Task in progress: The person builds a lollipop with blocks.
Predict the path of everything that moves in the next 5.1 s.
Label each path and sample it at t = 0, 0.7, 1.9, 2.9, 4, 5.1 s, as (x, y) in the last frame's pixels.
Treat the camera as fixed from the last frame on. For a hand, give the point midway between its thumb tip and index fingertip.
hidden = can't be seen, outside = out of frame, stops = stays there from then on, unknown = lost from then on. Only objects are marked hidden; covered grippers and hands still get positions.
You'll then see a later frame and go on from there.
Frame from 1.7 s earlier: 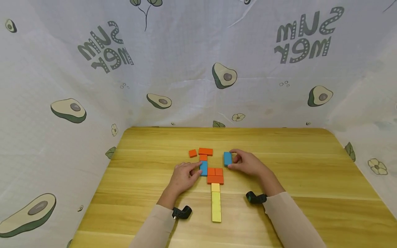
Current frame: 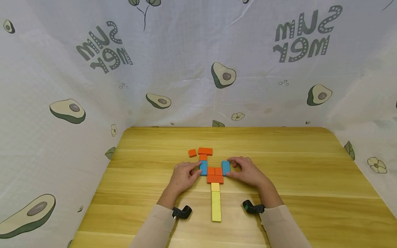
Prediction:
small orange square block: (192, 153) (192, 153) (192, 156) (204, 156) (218, 162) (219, 164)
left hand: (209, 168) (204, 160) (200, 156) (210, 158) (225, 162) (219, 156)

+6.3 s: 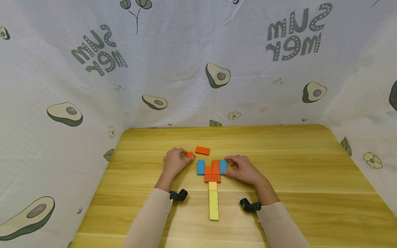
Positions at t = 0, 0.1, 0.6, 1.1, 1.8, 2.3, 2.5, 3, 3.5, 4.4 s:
small orange square block: (190, 155) (191, 155) (194, 154) (208, 159) (208, 163) stops
orange rectangular block: (203, 151) (203, 151) (203, 151) (203, 151) (203, 151) (203, 151) (203, 151) (203, 151) (203, 150) (211, 156)
left hand: (198, 157) (198, 157) (202, 156) (216, 161) (217, 163) (214, 162) (211, 157) (205, 146) (205, 150) (214, 154)

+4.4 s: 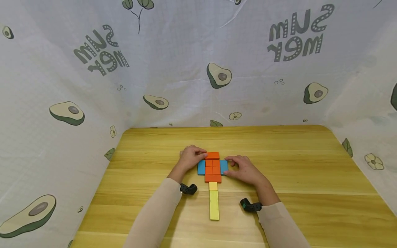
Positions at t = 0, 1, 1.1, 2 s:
left hand: (214, 154) (214, 154) (212, 154) (208, 166)

